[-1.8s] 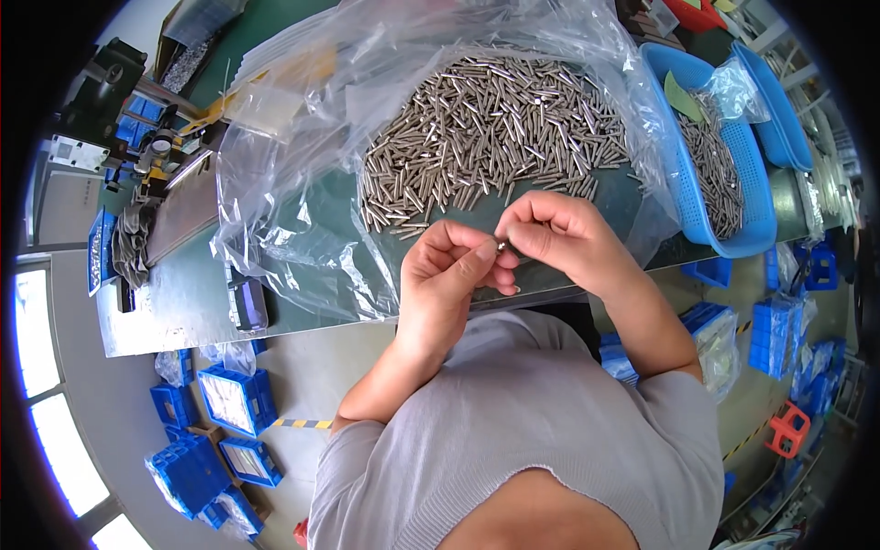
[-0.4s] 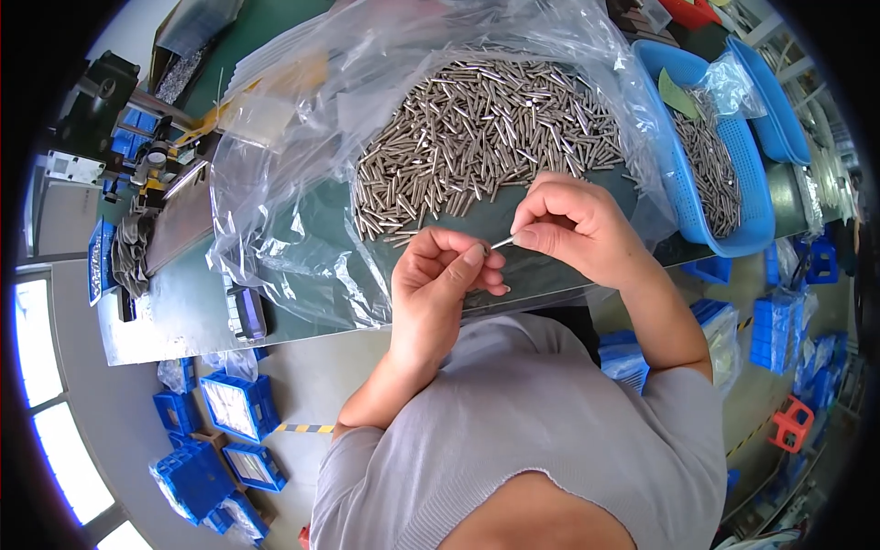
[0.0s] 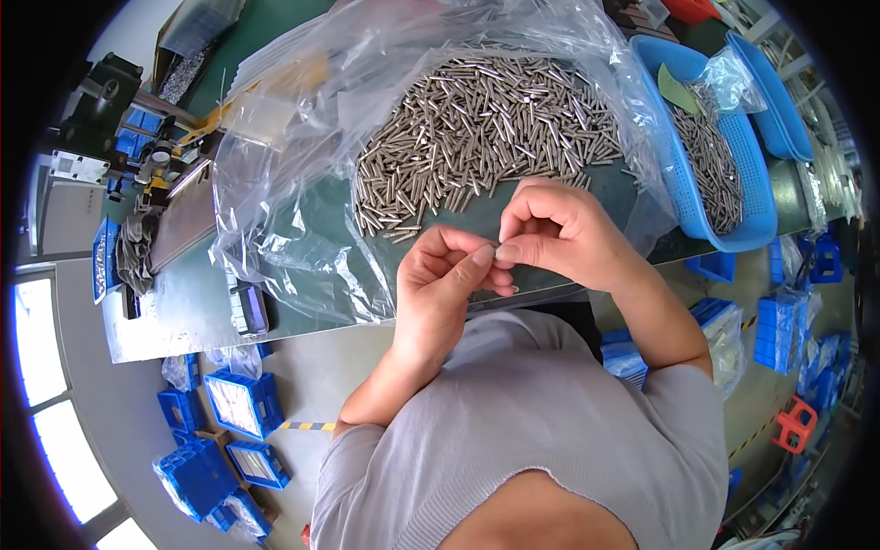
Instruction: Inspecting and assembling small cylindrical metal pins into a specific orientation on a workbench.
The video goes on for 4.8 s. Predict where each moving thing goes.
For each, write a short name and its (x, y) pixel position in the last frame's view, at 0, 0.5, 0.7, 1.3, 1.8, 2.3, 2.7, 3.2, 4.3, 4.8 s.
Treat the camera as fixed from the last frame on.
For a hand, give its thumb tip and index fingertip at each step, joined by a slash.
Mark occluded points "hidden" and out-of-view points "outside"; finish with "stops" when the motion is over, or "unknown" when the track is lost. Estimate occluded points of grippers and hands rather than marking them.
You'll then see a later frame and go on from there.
left hand: (481, 250)/(483, 249) (486, 246)/(492, 246) (486, 250)/(488, 247) (431, 215)/(426, 215) (426, 210)/(423, 209) (424, 205)/(418, 202) (465, 231)/(461, 228) (458, 153)/(457, 152) (473, 186)/(475, 185) (465, 180)/(468, 179)
right hand: (506, 249)/(517, 235) (518, 237)/(514, 242) (519, 244)/(524, 239) (702, 159)/(713, 149) (543, 185)/(565, 164) (492, 178)/(504, 163) (504, 190)/(503, 174) (511, 176)/(506, 167) (498, 197)/(503, 179) (493, 185)/(493, 180)

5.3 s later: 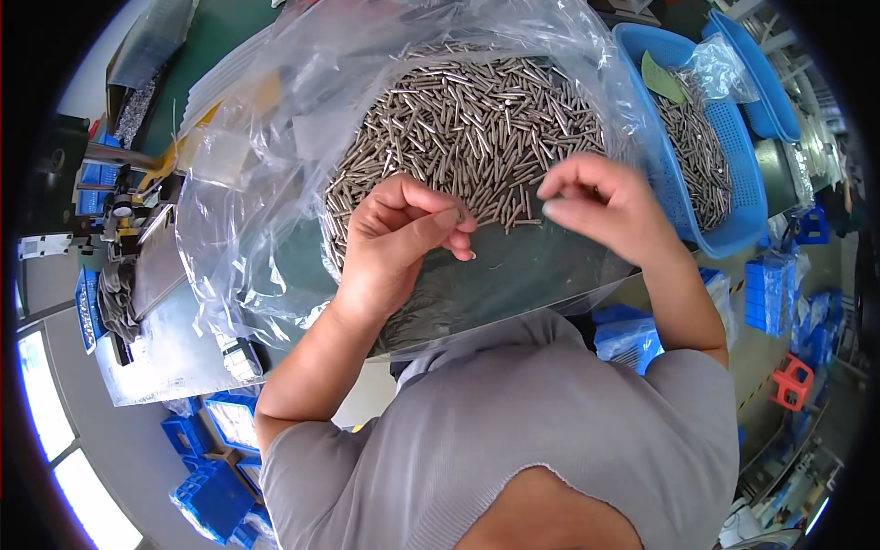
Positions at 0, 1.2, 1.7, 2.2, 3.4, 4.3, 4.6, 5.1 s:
small metal pin: hidden (483, 236) (492, 242) (513, 237) (497, 248) hidden hidden hidden
left hand: (446, 213)/(447, 209) (473, 235)/(471, 233) (479, 244)/(479, 238) (469, 232)/(468, 230) (481, 246)/(480, 243) (453, 245)/(452, 242) stops
right hand: (554, 209)/(553, 197) (493, 244)/(502, 236) (501, 250)/(506, 232) (535, 241)/(535, 226) (511, 243)/(521, 240) (511, 233)/(532, 217) (517, 220)/(530, 215) (518, 216)/(532, 209)

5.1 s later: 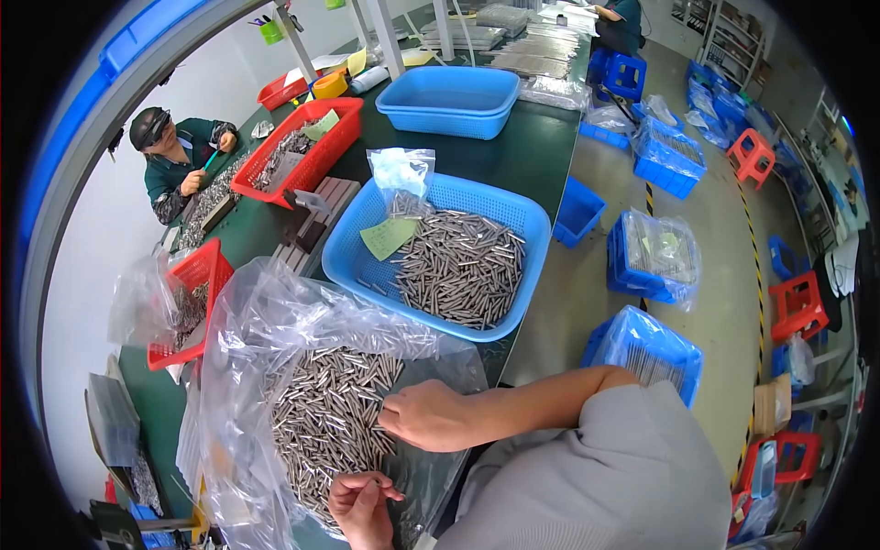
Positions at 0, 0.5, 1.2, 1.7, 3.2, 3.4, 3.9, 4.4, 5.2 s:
small metal pin: hidden hidden hidden hidden hidden hidden (384, 428) (402, 433) (385, 485)
right hand: (401, 429)/(401, 419) (403, 429)/(409, 420) (393, 467)/(391, 458) (393, 475)/(392, 465) (434, 325)/(435, 318) (437, 280)/(427, 270) (408, 426)/(393, 422) (414, 420)/(416, 412) (395, 493)/(394, 480)

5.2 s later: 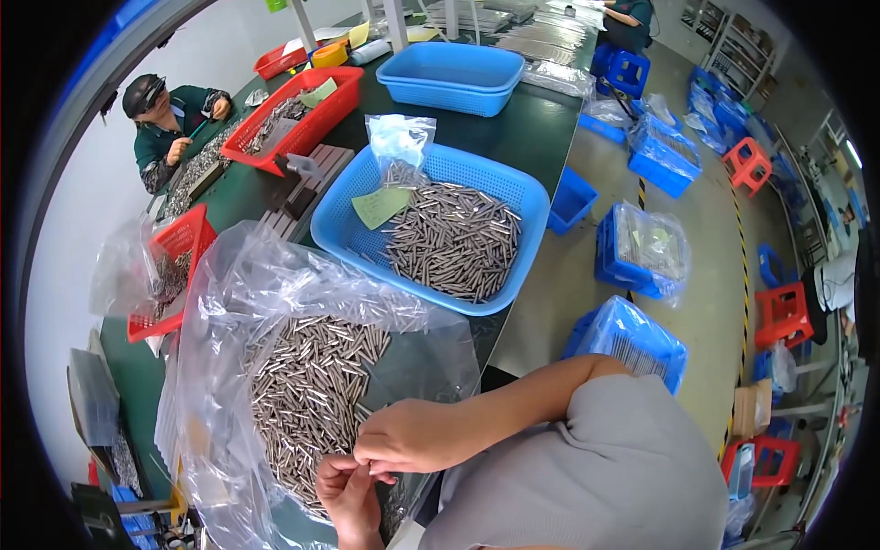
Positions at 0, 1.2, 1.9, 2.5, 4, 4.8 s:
small metal pin: hidden hidden hidden (368, 449) (398, 385) hidden
right hand: (378, 474)/(378, 459) (396, 365)/(384, 364) (388, 426)/(386, 415) (377, 443)/(380, 430) (384, 358)/(383, 371) (375, 428)/(371, 430)

